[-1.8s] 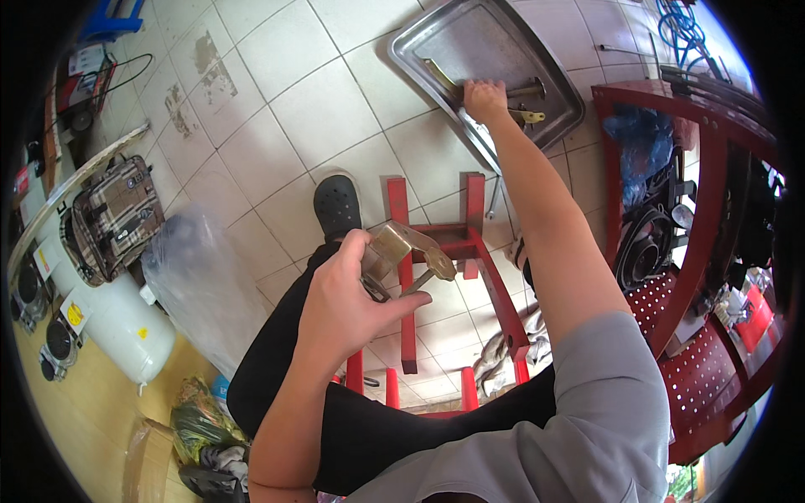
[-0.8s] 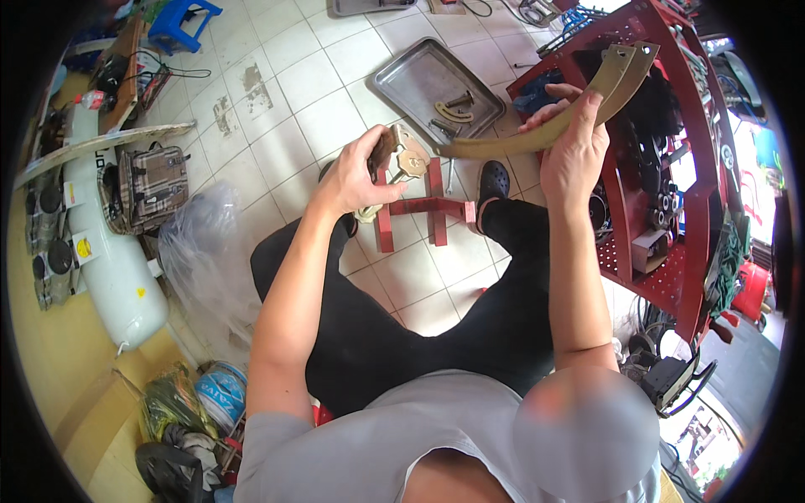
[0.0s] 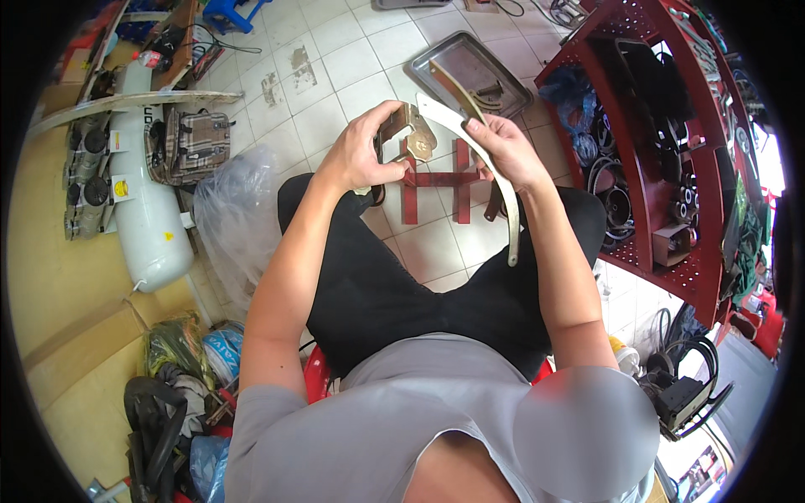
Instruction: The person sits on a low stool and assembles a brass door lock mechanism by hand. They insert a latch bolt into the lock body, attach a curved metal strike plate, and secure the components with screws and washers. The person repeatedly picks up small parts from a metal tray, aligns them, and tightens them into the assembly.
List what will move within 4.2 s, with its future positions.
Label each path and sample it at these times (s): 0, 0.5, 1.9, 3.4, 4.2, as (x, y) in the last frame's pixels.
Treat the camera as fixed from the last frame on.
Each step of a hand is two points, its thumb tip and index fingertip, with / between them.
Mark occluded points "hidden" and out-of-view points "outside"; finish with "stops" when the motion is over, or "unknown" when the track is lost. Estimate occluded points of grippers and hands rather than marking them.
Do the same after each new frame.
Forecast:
brass clamp bracket with star knobs: (405, 138) (394, 142) (391, 146) (492, 79) (528, 74)
long curved brass bar: (491, 161) (480, 173) (478, 175) (514, 167) (524, 155)
long curved brass bar: (478, 118) (460, 128) (459, 131) (499, 165) (517, 143)
left hand: (400, 162)/(404, 112) (392, 164)/(391, 108) (400, 162)/(395, 107) (485, 91)/(498, 58) (516, 89)/(540, 46)
right hand: (466, 120)/(461, 135) (446, 131)/(448, 148) (440, 138)/(439, 148) (508, 97)/(496, 114) (535, 91)/(520, 101)

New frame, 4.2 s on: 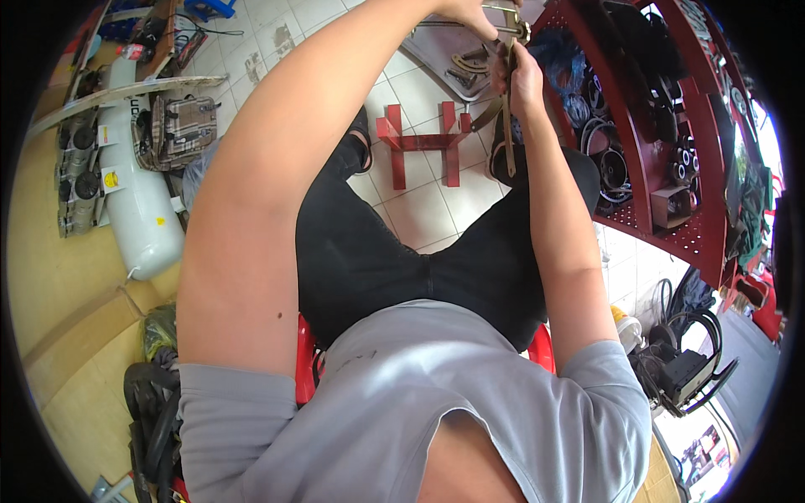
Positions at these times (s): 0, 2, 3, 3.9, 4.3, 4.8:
brass clamp bracket with star knobs: (501, 23) (446, 56) stops
long curved brass bar: (507, 107) (455, 96) (454, 89) (460, 85) (465, 97) (466, 97)
long curved brass bar: (498, 96) (454, 89) (455, 82) (458, 80) (460, 94) (460, 93)
left hand: (489, 36)/outside (439, 65)/(457, 40) (436, 67)/(456, 45) (437, 72)/(453, 48) stops
right hand: (513, 43)/(499, 53) (455, 73)/(449, 84) (452, 70)/(445, 79) (460, 73)/(452, 82) (466, 77)/(459, 86) (467, 73)/(460, 85)

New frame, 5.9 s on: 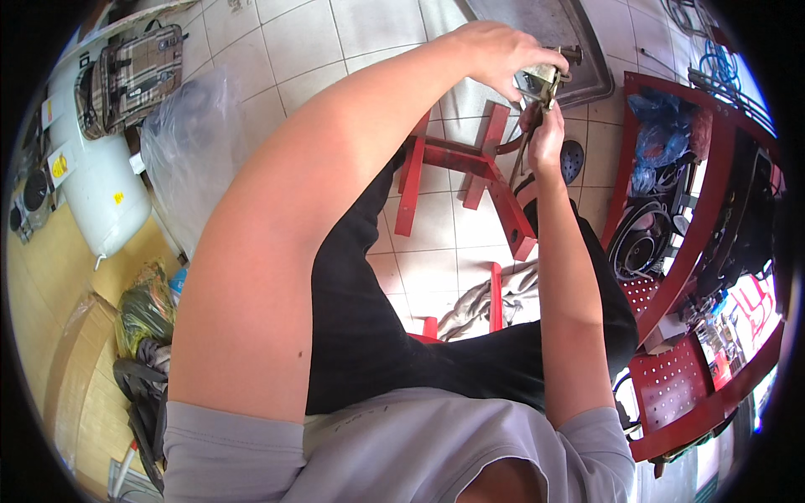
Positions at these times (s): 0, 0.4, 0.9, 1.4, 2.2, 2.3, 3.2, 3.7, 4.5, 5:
brass clamp bracket with star knobs: (538, 82) (535, 55) (519, 96) (533, 95) (546, 38) (563, 52) (437, 113) (433, 168) (432, 73) (450, 77)
long curved brass bar: (531, 128) (521, 116) (512, 142) (516, 142) (538, 111) (561, 140) (524, 278) (519, 277) (592, 81) (544, 54)
long curved brass bar: (527, 123) (524, 102) (514, 128) (520, 129) (539, 102) (557, 112) (512, 291) (521, 283) (583, 57) (536, 49)
left hand: (518, 90)/(568, 67) (513, 60)/(570, 29) (493, 106)/(547, 80) (512, 114)/(561, 83) (518, 75)/(578, 10) (528, 85)/outside (411, 84)/(417, 82) (441, 127)/(447, 127) (432, 15)/(433, 27) (434, 65)/(431, 67)
right hand: (554, 94)/(534, 102) (548, 71)/(525, 82) (535, 101)/(516, 110) (544, 103)/(520, 100) (585, 45)/(537, 72) (605, 48)/(549, 64) (552, 226)/(530, 217) (536, 237)/(531, 220) (566, 20)/(573, 27) (521, 24)/(528, 27)

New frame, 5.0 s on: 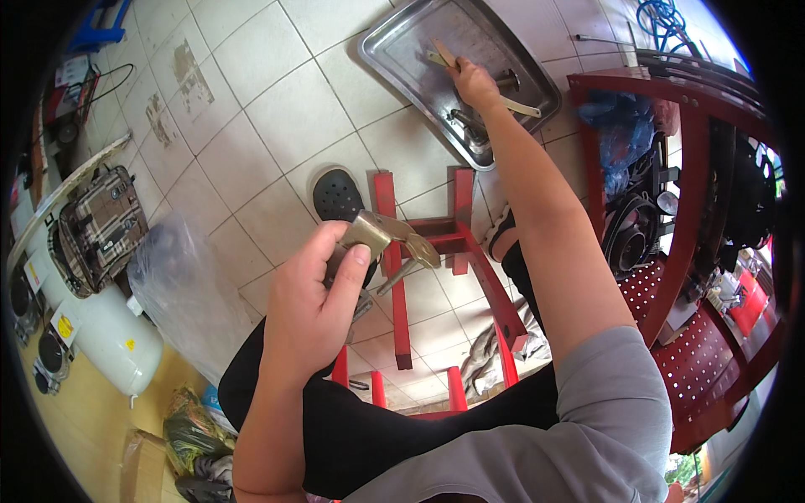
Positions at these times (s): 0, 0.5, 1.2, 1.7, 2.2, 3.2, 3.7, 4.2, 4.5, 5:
brass clamp bracket with star knobs: (380, 249) (392, 250) (418, 317) (423, 352) (432, 329) (430, 298) (358, 162) (398, 181) (429, 195) (454, 202)
long curved brass bar: (481, 91) (499, 77) (520, 326) (559, 323) (534, 319) (560, 324) (564, 339) (524, 307) stops
left hand: (359, 249)/(358, 239) (378, 237)/(367, 226) (410, 280)/(423, 281) (436, 323)/(418, 322) (432, 290)/(410, 292) (404, 239)/(400, 265) (311, 150)/(320, 130) (350, 151)/(363, 140) (384, 162)/(400, 164) (407, 169)/(432, 164)
right hand: (447, 67)/(455, 64) (480, 56)/(478, 59) (527, 345)/(522, 306) (534, 344)/(538, 308) (542, 333)/(539, 296) (560, 282)/(531, 313) (637, 234)/(571, 310) (506, 306)/(496, 298) (479, 303)/(492, 273) (483, 297)/(474, 263)

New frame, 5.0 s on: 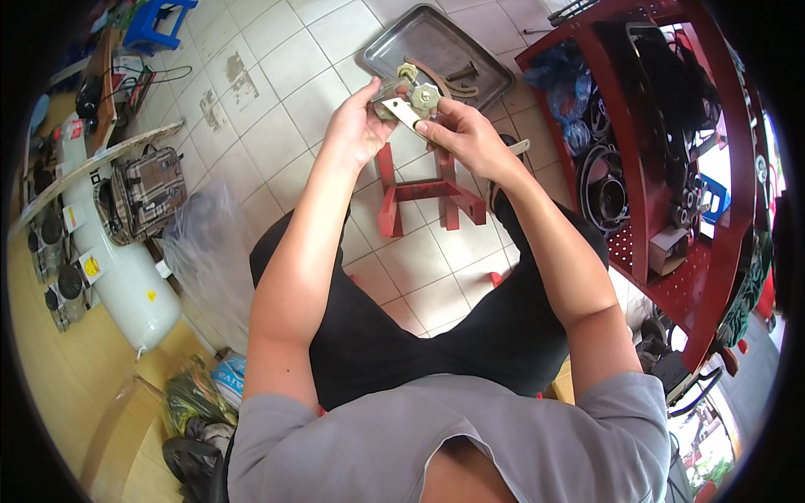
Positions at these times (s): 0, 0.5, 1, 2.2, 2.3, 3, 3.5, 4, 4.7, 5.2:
brass clamp bracket with star knobs: (405, 98) (422, 83) (411, 87) (357, 76) (346, 80) (334, 84) (335, 85) (335, 88) (338, 87) (343, 88)
long curved brass bar: (455, 143) (462, 141) (461, 150) (399, 139) (388, 140) (365, 134) (366, 132) (363, 132) (365, 130) (374, 135)
long curved brass bar: (435, 78) (435, 78) (435, 78) (435, 78) (435, 78) (441, 75) (438, 52) (448, 49) stops
steel bolt with knob head: hidden hidden hidden (446, 102) (446, 102) (446, 102) (436, 63) (456, 60) stops
left hand: (375, 78)/(390, 80) (397, 88)/(417, 83) (407, 96)/(410, 89) (344, 89)/(347, 84) (334, 91)/(337, 84) (320, 100)/(320, 97) (320, 102)/(320, 97) (319, 105)/(317, 100) (325, 106)/(322, 100) (327, 106)/(324, 99)
right hand: (418, 125)/(417, 121) (425, 110)/(424, 103) (420, 118)/(430, 127) (501, 98)/(504, 102) (491, 110)/(497, 111) (463, 109)/(467, 108) (448, 69)/(454, 65) (465, 58)/(466, 58) (454, 79)/(447, 72) (432, 103)/(428, 101)

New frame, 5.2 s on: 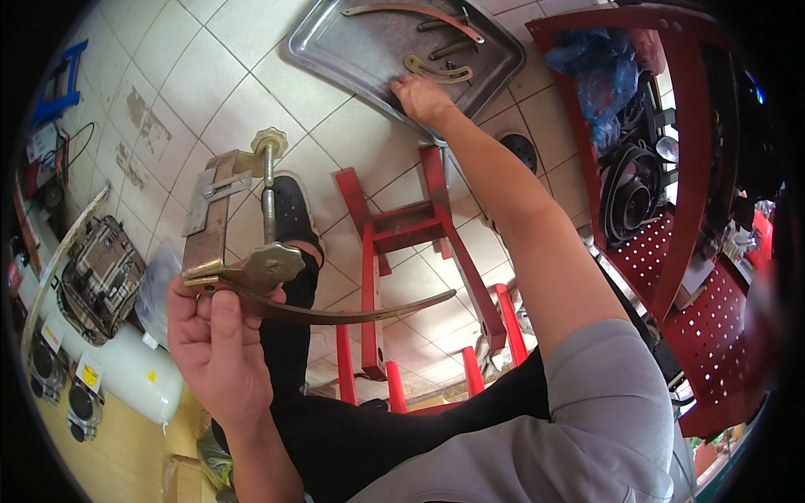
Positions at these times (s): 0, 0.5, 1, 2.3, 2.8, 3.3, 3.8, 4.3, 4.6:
brass clamp bracket with star knobs: (233, 220) (233, 222) (237, 222) (243, 222) (243, 221) (246, 218) (245, 219) (248, 221) (249, 233)
long curved brass bar: (321, 317) (321, 320) (325, 318) (327, 321) (327, 319) (331, 319) (330, 318) (340, 330) (369, 339)
short slotted curved brass plate: (436, 74) (432, 77) (419, 81) (419, 81) (419, 81) (380, 70) (373, 72) stops
small dark screw: hidden hidden (450, 68) (450, 68) (450, 68) (437, 71) (423, 73) (445, 62) outside
left hand: (219, 295)/(211, 262) (220, 295)/(212, 264) (222, 296)/(213, 259) (229, 296)/(218, 265) (232, 299)/(221, 264) (231, 295)/(222, 262) (227, 295)/(219, 265) (227, 300)/(223, 260) (220, 280)/(234, 223)
right hand: (403, 92)/(396, 87) (478, 73)/(473, 69) (476, 72)/(473, 65) (440, 119)/(433, 106) (444, 97)/(444, 83) (416, 72)/(414, 73) (417, 76)/(417, 67) (453, 60)/(445, 63) (494, 3)/(478, 31)

